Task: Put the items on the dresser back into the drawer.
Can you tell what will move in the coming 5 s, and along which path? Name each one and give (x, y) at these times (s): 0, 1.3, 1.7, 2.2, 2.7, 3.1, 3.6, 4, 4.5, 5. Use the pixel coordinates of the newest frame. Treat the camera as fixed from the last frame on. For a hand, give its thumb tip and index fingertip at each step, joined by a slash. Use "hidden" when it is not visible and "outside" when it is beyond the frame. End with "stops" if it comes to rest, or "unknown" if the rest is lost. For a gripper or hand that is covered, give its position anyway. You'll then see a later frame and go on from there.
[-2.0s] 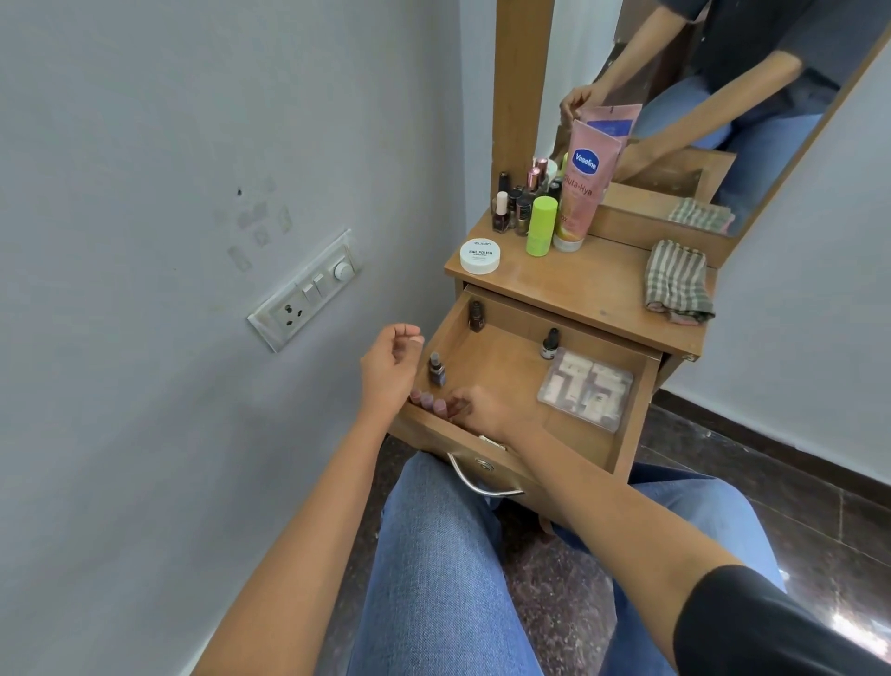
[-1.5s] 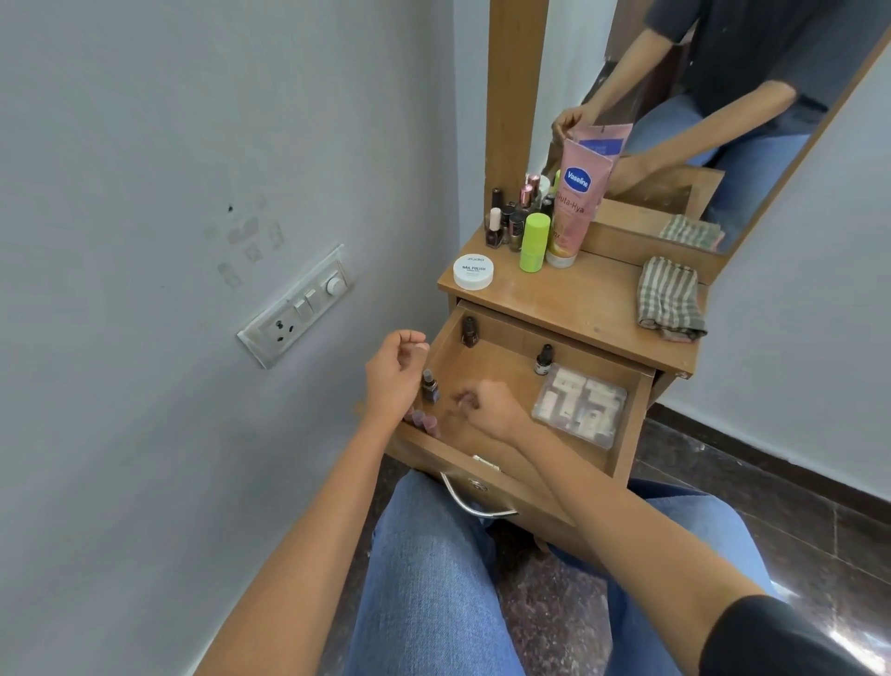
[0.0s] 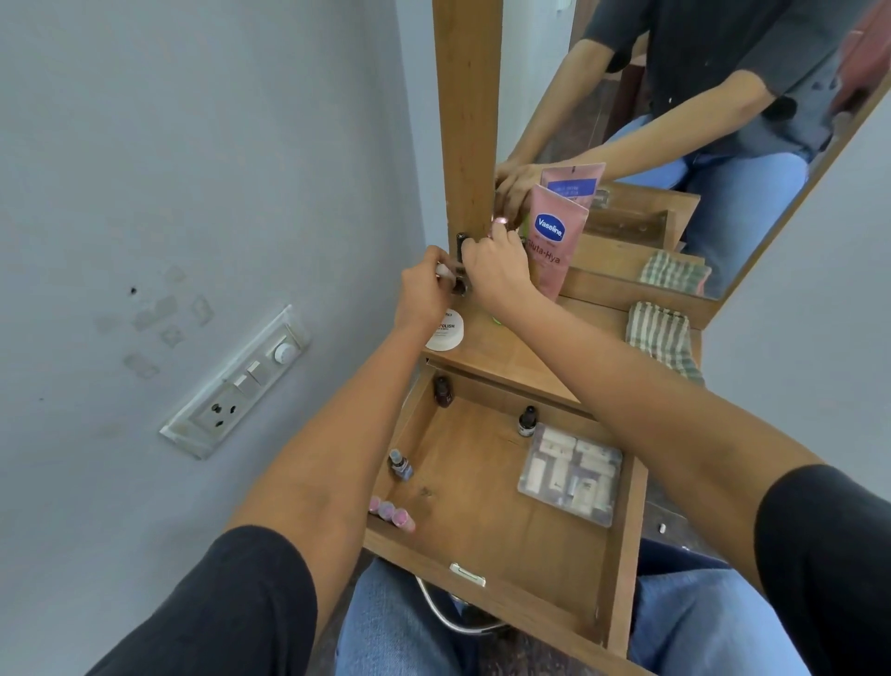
nail polish with white cap: (448, 276) (452, 403) (454, 404) (455, 397) stops
dark nail polish with black cap: hidden (479, 430) (479, 420) (472, 405) (471, 397) stops
glittery nail polish with black cap: (478, 274) (478, 274) (478, 274) (478, 274) (478, 274) (478, 274) (478, 274) (479, 285) (480, 300) (481, 316)
left hand: (439, 279)/(451, 274) (451, 403)/(455, 393) (434, 414)/(442, 415) (449, 423)/(447, 408) (450, 408)/(447, 403) (450, 414)/(446, 405) (442, 326)/(439, 313) (431, 259)/(445, 230) (444, 256)/(461, 233) (454, 258)/(461, 231)
right hand: (481, 262)/(478, 254) (479, 438)/(480, 421) (483, 435)/(479, 416) (481, 422)/(482, 414) (475, 413)/(475, 406) (487, 420)/(487, 408) (497, 330)/(487, 318) (478, 251)/(480, 248) (478, 279)/(481, 275) (495, 320)/(495, 313)

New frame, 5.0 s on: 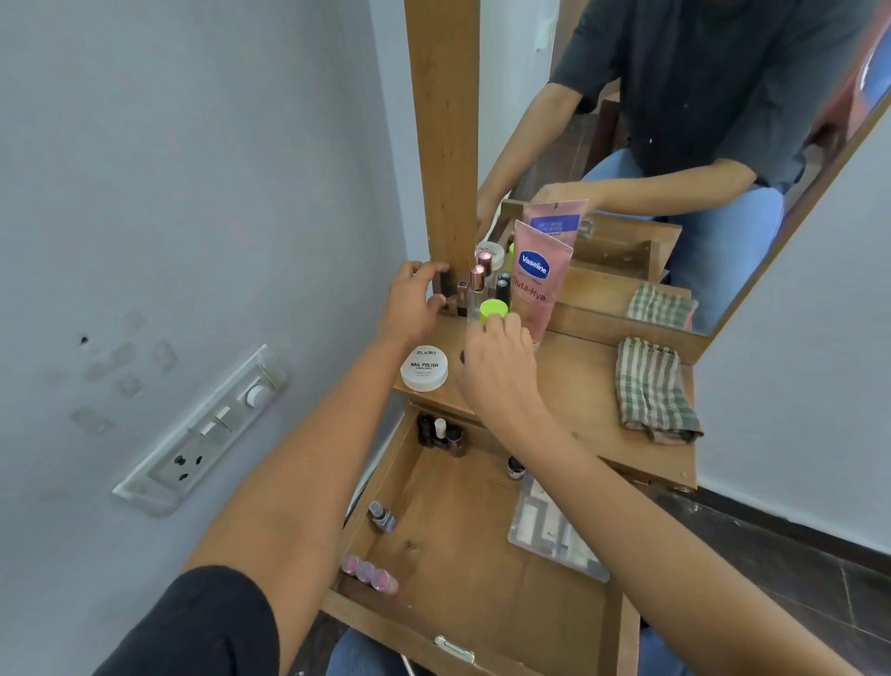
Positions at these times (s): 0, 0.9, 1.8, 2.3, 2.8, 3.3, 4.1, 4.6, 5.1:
lime green bottle: (493, 312) (493, 312) (493, 312) (493, 312) (493, 312) (493, 312) (491, 327) (481, 327) (505, 347)
beige nail polish with black cap: (445, 289) (419, 287) (424, 448) (420, 441) (422, 446) (424, 439) hidden hidden hidden
glittery nail polish with black cap: (465, 357) (478, 364) (475, 455) stops
left hand: (436, 294)/(444, 266) (408, 277)/(401, 261) (415, 453)/(420, 435) (418, 445)/(412, 430) (432, 475)/(418, 467) (430, 463)/(419, 452) (437, 382)/(426, 364) (439, 358)/(436, 346) (452, 360)/(450, 347)
right hand: (479, 360)/(480, 354) (478, 379)/(479, 354) (480, 472)/(471, 448) (485, 473)/(479, 446) (482, 479)/(484, 456) (478, 475)/(479, 452) (486, 360)/(499, 342) (476, 348)/(499, 343) (487, 367)/(524, 351)

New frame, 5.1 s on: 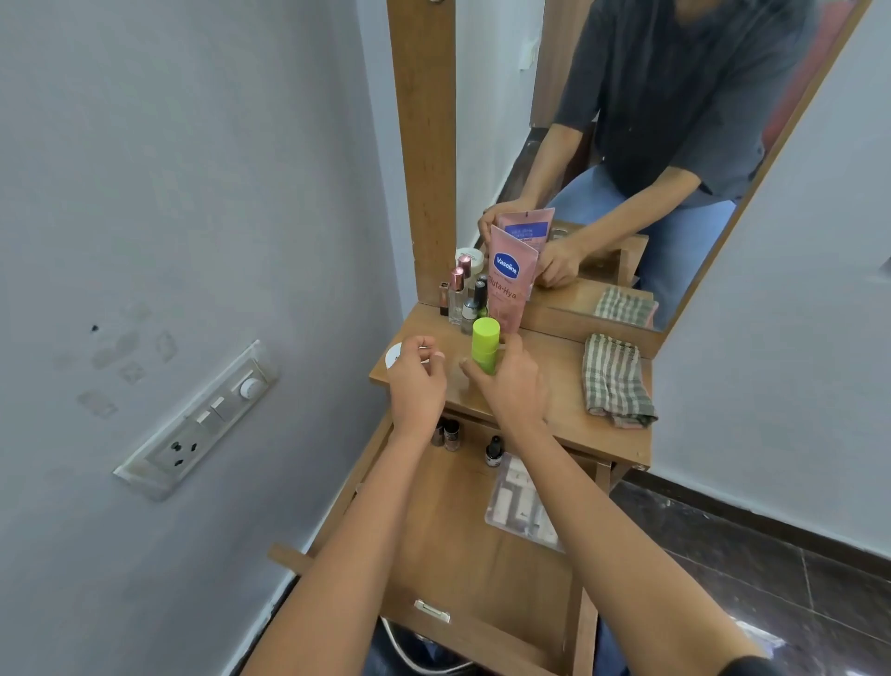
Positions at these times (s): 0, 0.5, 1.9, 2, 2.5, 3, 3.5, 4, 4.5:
lime green bottle: (484, 344) (524, 352) (467, 467) (460, 468) (457, 464) (467, 450) (470, 440) stops
grey nail polish with black cap: (469, 316) (470, 312) (413, 458) (413, 459) (414, 451) (419, 456) (418, 456) (424, 453) (421, 444)
left hand: (433, 351)/(432, 340) (458, 322)/(465, 291) (417, 459)/(411, 435) (417, 461)/(413, 437) (412, 454)/(412, 429) (417, 462)/(421, 434) (417, 459)/(414, 433) (402, 453)/(400, 427) (379, 444)/(384, 417)
right hand: (465, 358)/(500, 345) (509, 370)/(534, 376) (461, 490)/(475, 461) (457, 488)/(465, 456) (445, 480)/(465, 442) (483, 454)/(468, 428) (468, 462)/(457, 429) (430, 472)/(432, 448) (431, 463)/(426, 441)

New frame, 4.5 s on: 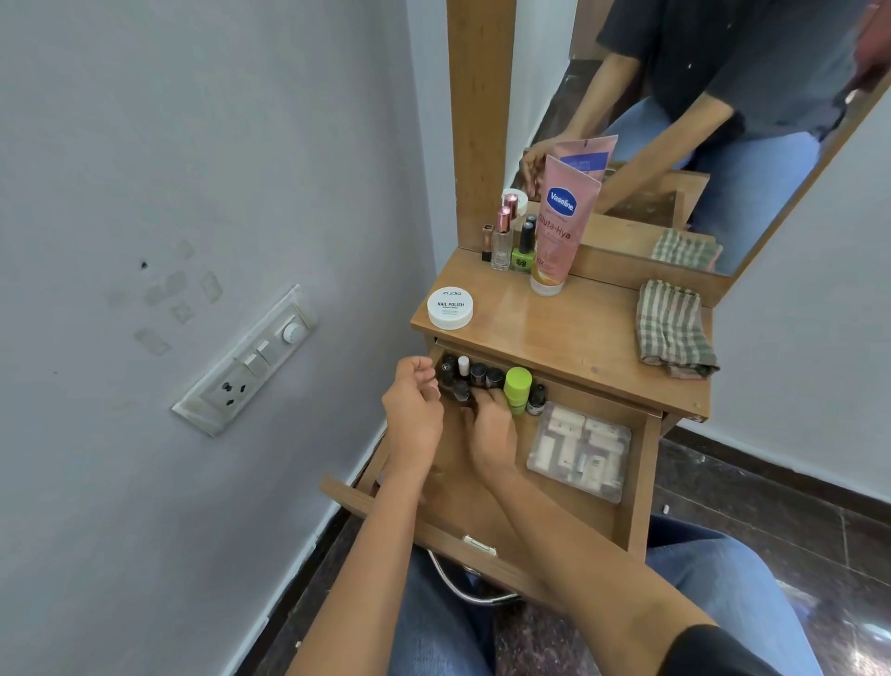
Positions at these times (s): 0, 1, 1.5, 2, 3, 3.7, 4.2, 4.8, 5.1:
green nail polish with black cap: (523, 250) (523, 250) (523, 250) (520, 260) (512, 283) (505, 357) (483, 389) stops
small brown lip gloss tube: (486, 243) (486, 243) (486, 243) (486, 243) (485, 249) (444, 344) (447, 411) (454, 416) (454, 420)
left hand: (423, 390)/(427, 363) (425, 389)/(430, 368) (440, 378)/(442, 357) (458, 266)/(470, 227) (475, 244)/(471, 238) (449, 341)/(434, 336) (444, 404)/(440, 401) (450, 407)/(447, 401) (448, 415)/(445, 407)
right hand: (472, 410)/(466, 389) (484, 409)/(483, 402) (486, 391)/(489, 383) (526, 270)/(538, 214) (531, 265)/(527, 251) (508, 356)/(515, 348) (485, 385)/(492, 377) (498, 391)/(494, 375) (480, 429)/(471, 404)

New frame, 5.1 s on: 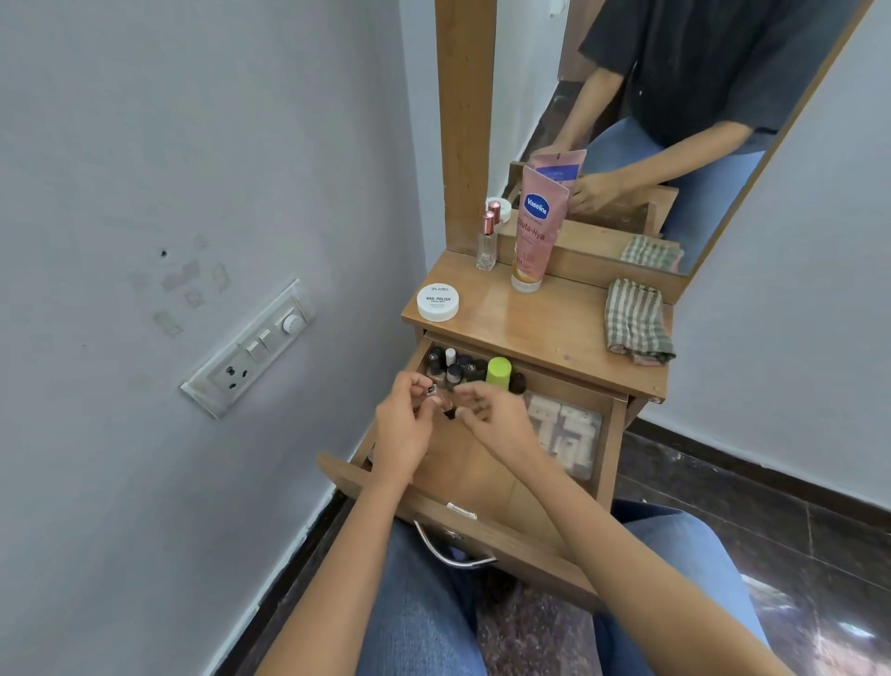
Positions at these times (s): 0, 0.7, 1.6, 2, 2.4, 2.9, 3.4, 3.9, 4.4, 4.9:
pink Vaseline tube: (533, 229) (533, 229) (533, 229) (533, 229) (533, 229) (541, 230) (557, 233) (561, 240) (536, 351) (494, 436)
clear bottle with metallic pink cap: (486, 243) (486, 243) (486, 243) (486, 243) (486, 243) (488, 240) (486, 239) (470, 271) (439, 378) (416, 406)
small brown lip gloss tube: (439, 399) (442, 477) (414, 479) stops
left hand: (434, 395)/(431, 388) (400, 411)/(399, 400) (404, 401)/(403, 397) (430, 351)/(428, 346) (455, 267)/(449, 254) (494, 252)/(477, 237) (494, 244)/(482, 236) (478, 274)/(469, 265) (447, 387)/(438, 375) (420, 404)/(410, 400)
right hand: (462, 410)/(455, 388) (446, 493)/(439, 482) (439, 476)/(428, 465) (486, 353)/(477, 346) (507, 265)/(524, 258) (519, 266)/(553, 255) (534, 270)/(561, 260) (533, 278)/(559, 259) (502, 396)/(525, 371) (499, 489)/(507, 453)

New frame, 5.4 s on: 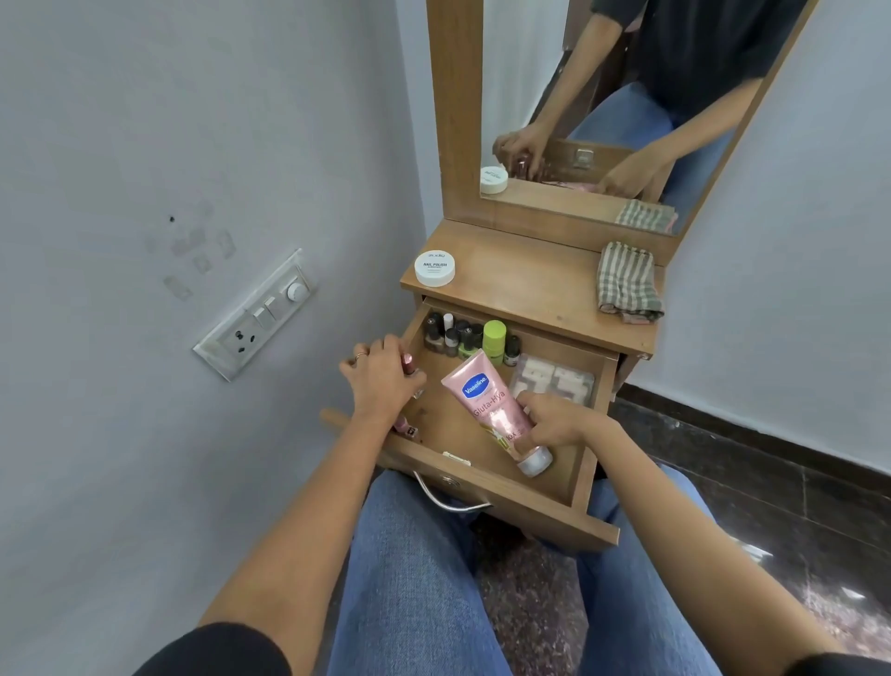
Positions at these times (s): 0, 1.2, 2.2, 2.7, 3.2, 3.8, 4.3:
pink Vaseline tube: (496, 410) (495, 448) stops
round white jar: (434, 268) (434, 268) (436, 277) (451, 359) (439, 370) (430, 364) (437, 355)
left hand: (419, 370)/(401, 354) (476, 408)/(488, 394) (445, 383)/(452, 368) (423, 391)/(423, 376) (440, 460)/(431, 412) (439, 468)/(435, 411) (449, 444)/(437, 385)
right hand: (515, 450)/(514, 415) (525, 429)/(512, 411) (434, 295)/(435, 265) (447, 379)/(452, 350) (454, 387)/(447, 371) (451, 377)/(439, 356) (477, 444)/(490, 397)

